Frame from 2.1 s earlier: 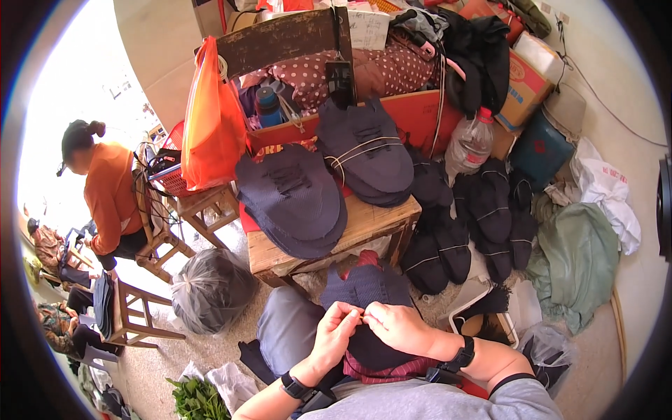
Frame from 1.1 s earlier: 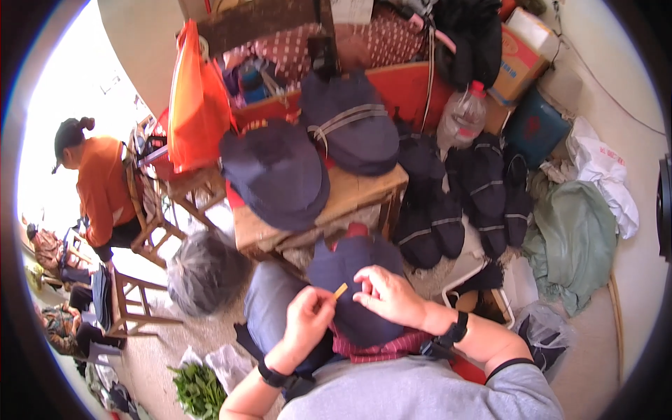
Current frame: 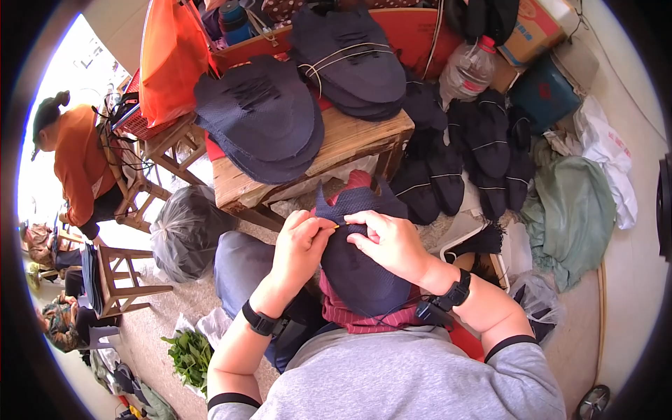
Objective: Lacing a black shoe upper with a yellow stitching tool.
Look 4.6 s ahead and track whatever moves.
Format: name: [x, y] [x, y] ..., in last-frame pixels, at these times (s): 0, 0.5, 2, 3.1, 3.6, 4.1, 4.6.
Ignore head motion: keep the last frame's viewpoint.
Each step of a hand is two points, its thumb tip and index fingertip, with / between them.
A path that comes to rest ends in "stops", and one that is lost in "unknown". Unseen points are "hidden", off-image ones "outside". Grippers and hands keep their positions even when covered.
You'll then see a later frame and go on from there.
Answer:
yellow stitching needle: [338, 226] [340, 225] [350, 226] [375, 219] [394, 212] [447, 173] [500, 165]
black lace cord: hidden hidden [329, 241] [347, 224] [369, 224] [383, 220] [411, 213]
left hand: [328, 231]/[329, 226] [344, 237]/[338, 219] [337, 233]/[336, 229] [351, 239]/[343, 213] [353, 241]/[347, 216] [347, 251]/[319, 206] [343, 254]/[317, 212]
right hand: [354, 238]/[352, 218] [364, 218]/[365, 214] [380, 224]/[381, 220] [395, 219]/[386, 221] [397, 207]/[383, 215] [454, 172]/[445, 183] [499, 165]/[491, 170]

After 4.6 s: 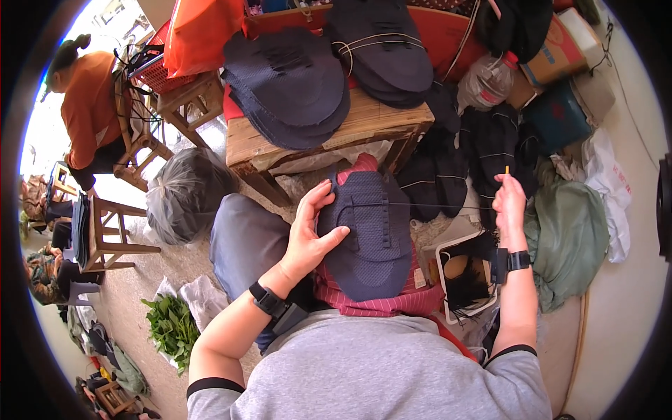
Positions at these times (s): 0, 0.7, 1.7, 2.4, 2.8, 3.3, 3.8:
yellow stitching needle: [507, 173] [531, 160] [385, 194] [399, 198] [414, 191] [381, 213] [354, 215]
black lace cord: [415, 206] [420, 203] [366, 205] [371, 209] [371, 205] [367, 204] [356, 206]
left hand: [347, 231]/[328, 186] [352, 230]/[328, 186] [349, 219]/[332, 201] [343, 208]/[337, 206] [341, 207]/[335, 204] [349, 230]/[339, 211] [351, 230]/[341, 209]
right hand: [506, 173]/[497, 177] [528, 166]/[522, 167] [382, 213]/[386, 206] [391, 213]/[394, 209] [404, 205]/[409, 203] [390, 211]/[395, 207] [367, 216]/[374, 212]

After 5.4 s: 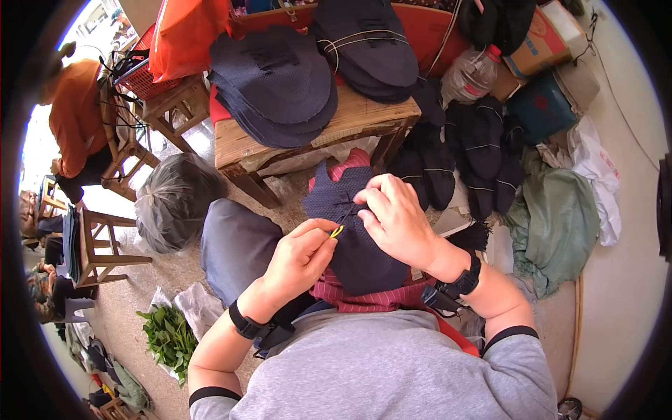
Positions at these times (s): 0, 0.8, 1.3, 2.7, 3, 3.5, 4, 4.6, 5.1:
yellow stitching needle: [333, 234] [325, 231] [291, 196] [227, 179] [347, 237] [365, 224] [389, 219] [408, 217] [415, 225]
black lace cord: [348, 212] [352, 216] [347, 214] [335, 217] [343, 215] [348, 210] [360, 224] [370, 226] [373, 232]
left hand: [333, 245]/[330, 248] [342, 234]/[347, 214] [311, 210]/[319, 205] [229, 205]/[231, 188] [331, 244]/[331, 240] [359, 233]/[358, 225] [355, 248]/[354, 225] [358, 250]/[358, 229] [359, 249]/[360, 230]
right hand: [361, 213]/[364, 204] [358, 208]/[356, 208] [373, 217]/[376, 203] [374, 233]/[377, 208] [383, 238]/[384, 218] [375, 236]/[376, 218] [405, 218]/[410, 214] [394, 222]/[382, 228] [405, 228]/[391, 233]

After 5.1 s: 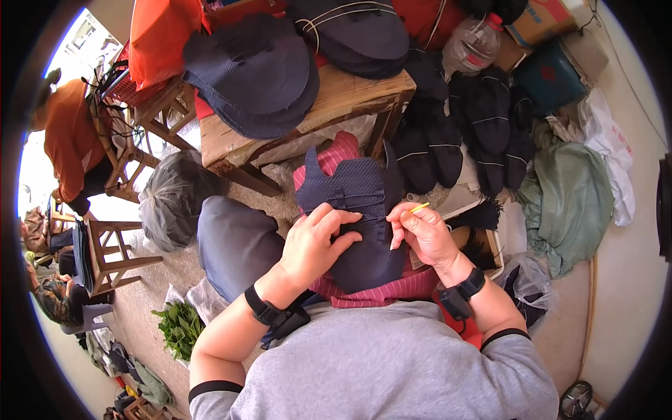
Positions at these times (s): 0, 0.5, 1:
yellow stitching needle: [415, 210] [439, 180] [505, 148]
black lace cord: [370, 218] [374, 216] [417, 203]
left hand: [356, 238]/[356, 218] [354, 244]/[351, 215] [347, 248]/[338, 211]
right hand: [404, 213]/[389, 219] [427, 189]/[406, 198] [503, 151]/[491, 151]

